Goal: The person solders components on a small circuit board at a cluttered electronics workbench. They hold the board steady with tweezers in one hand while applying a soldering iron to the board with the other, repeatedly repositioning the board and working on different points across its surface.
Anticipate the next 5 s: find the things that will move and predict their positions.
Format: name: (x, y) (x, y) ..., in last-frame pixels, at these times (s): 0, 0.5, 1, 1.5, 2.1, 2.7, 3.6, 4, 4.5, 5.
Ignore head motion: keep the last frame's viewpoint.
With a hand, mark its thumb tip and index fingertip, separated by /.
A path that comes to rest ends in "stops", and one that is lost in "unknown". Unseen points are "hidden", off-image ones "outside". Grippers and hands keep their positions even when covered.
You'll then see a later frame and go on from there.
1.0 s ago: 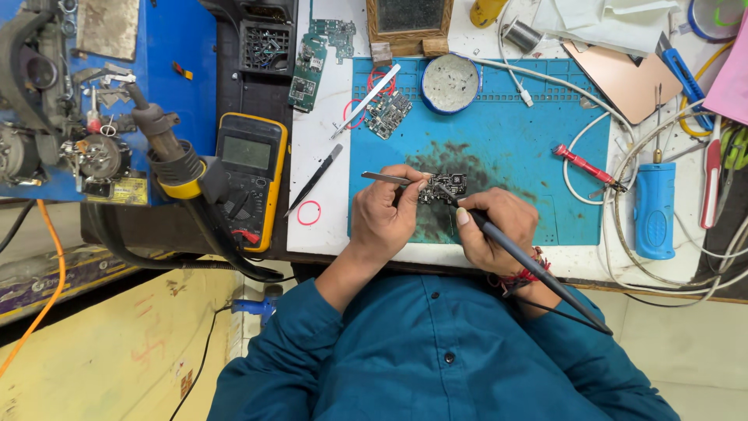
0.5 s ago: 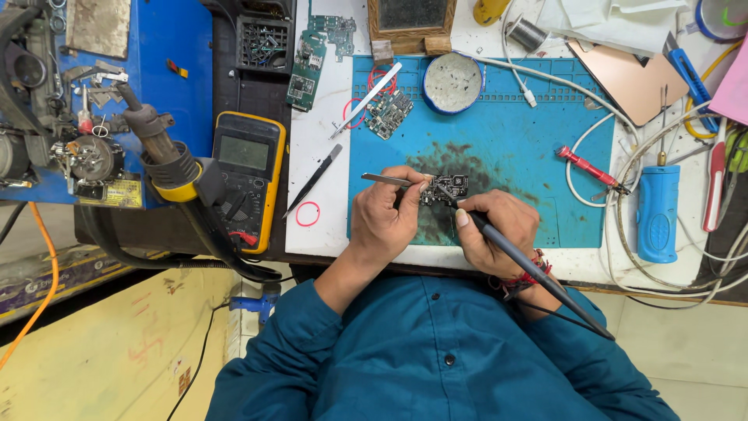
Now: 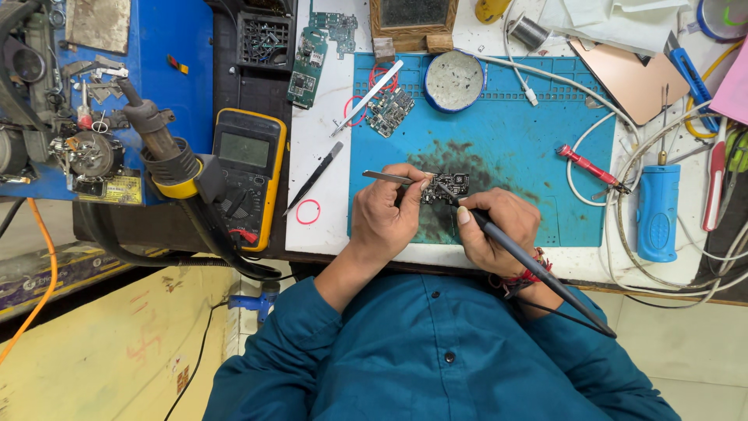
grey soldering iron: (500, 237) (499, 225) (504, 234) (501, 233) (499, 233) (501, 233) (505, 231) (512, 225) (502, 234) (500, 233)
right hand: (461, 206)/(466, 202) (469, 193)/(480, 183) (460, 205)/(475, 201) (458, 204)/(470, 199) (457, 204)/(470, 199) (457, 203)/(470, 199) (462, 202)/(477, 195) (466, 203)/(479, 197) (457, 205)/(468, 200) (460, 205)/(468, 200)

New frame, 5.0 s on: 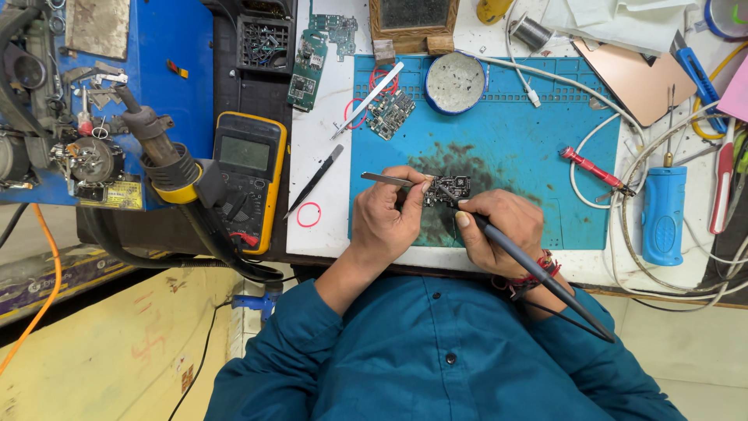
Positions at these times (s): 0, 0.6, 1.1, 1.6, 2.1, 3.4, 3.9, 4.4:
grey soldering iron: (500, 239) (501, 238) (500, 237) (501, 236) (501, 238) (491, 228) (496, 226) (533, 228)
silver metal tweezers: (395, 180) (396, 180) (395, 180) (395, 180) (396, 180) (409, 108) (421, 112) (373, 154)
left hand: (425, 183)/(420, 178) (427, 183)/(422, 178) (426, 183)/(421, 178) (427, 181)/(422, 176) (427, 181)/(422, 178) (441, 106)/(439, 86) (447, 108)/(447, 95) (415, 153)/(414, 145)
right hand: (459, 210)/(467, 205) (459, 209)/(470, 206) (460, 207)/(468, 204) (460, 207)/(468, 203) (461, 207)/(469, 204) (456, 208)/(478, 178) (465, 204)/(480, 177) (491, 201)/(499, 188)

